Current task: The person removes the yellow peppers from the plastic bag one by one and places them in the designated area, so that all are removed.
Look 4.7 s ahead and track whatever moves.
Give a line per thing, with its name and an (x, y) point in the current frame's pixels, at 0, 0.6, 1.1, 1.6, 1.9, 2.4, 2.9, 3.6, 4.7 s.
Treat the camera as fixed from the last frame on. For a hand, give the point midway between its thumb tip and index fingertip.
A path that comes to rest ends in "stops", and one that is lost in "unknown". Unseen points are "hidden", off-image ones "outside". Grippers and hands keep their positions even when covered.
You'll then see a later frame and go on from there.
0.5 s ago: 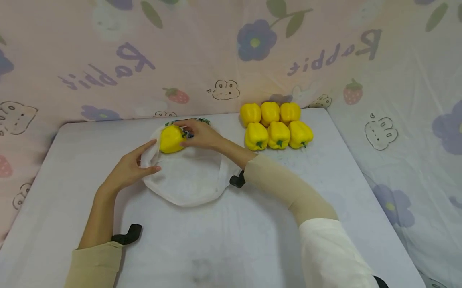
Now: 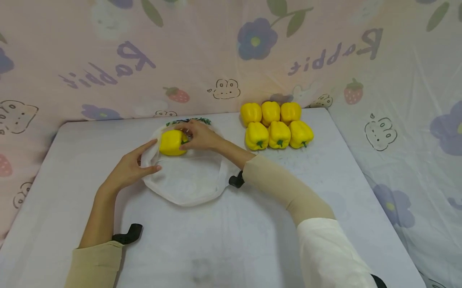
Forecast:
yellow bell pepper: (173, 142) (173, 145) (179, 143) (188, 139) (197, 138) (213, 137) (229, 143) (253, 152) (269, 161)
right hand: (177, 139) (171, 142) (176, 141) (187, 138) (197, 136) (213, 136) (230, 141) (257, 151) (273, 160)

